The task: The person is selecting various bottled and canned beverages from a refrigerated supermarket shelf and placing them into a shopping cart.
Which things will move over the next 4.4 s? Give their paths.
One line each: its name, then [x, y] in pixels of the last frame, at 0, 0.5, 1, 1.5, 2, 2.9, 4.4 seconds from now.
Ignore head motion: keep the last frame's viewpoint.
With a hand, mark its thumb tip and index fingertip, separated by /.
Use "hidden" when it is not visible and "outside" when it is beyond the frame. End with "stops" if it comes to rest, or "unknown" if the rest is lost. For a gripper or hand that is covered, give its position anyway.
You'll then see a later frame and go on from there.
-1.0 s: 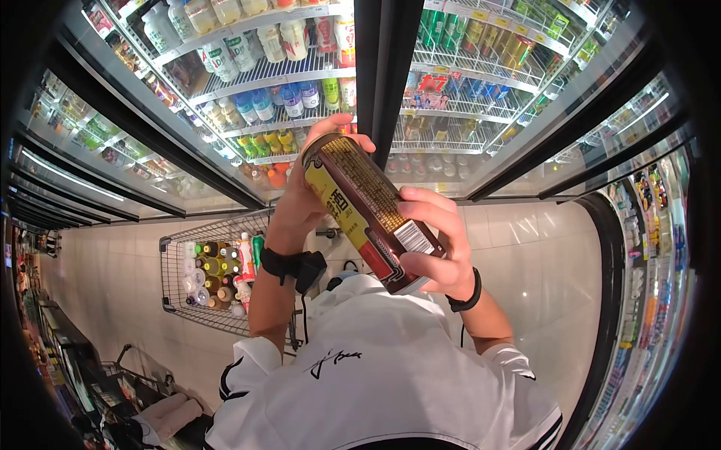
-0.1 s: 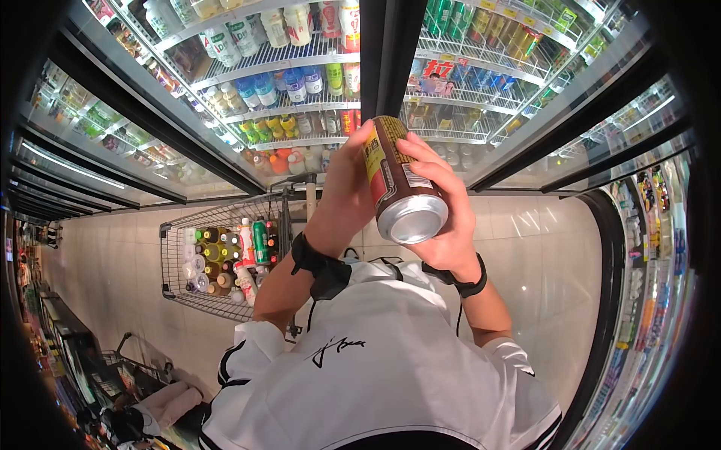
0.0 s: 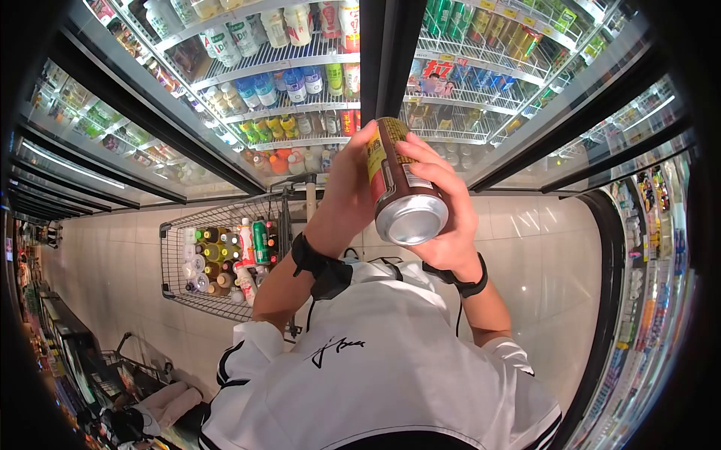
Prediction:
brown and yellow drink can: [401, 181] [423, 177] [411, 197] [453, 161] [443, 159] [355, 156] [242, 274]
left hand: [372, 122]/[396, 129] [422, 200]/[427, 156] [390, 140]/[416, 130] [401, 167]/[429, 175] [418, 206]/[412, 189] [350, 137]/[326, 93] [251, 276]/[234, 273]
right hand: [392, 220]/[415, 159] [401, 228]/[423, 137] [402, 242]/[397, 189] [436, 185]/[484, 121] [479, 121]/[476, 111] [403, 154]/[340, 186] [358, 207]/[363, 211]

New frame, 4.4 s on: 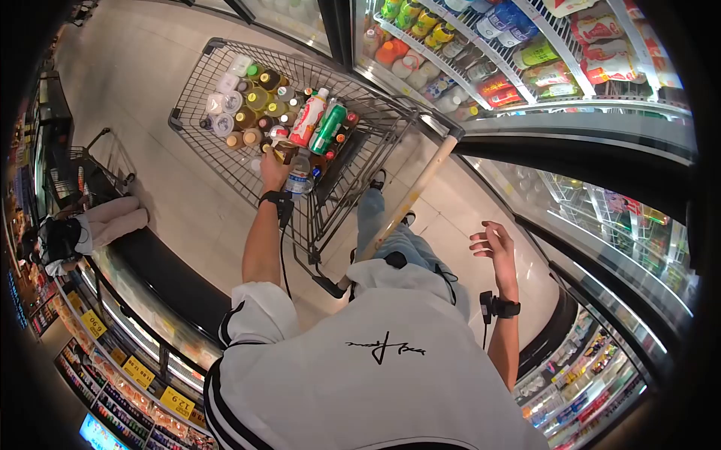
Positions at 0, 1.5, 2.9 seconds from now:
small white bottle with red-pink label: hidden [278, 157] [334, 225]
left hand: [294, 161]/[276, 145] [308, 181]/[293, 162] [440, 203]/[450, 178]
right hand: [490, 222]/[483, 220] [470, 237]/[468, 233] [635, 219]/[648, 219]

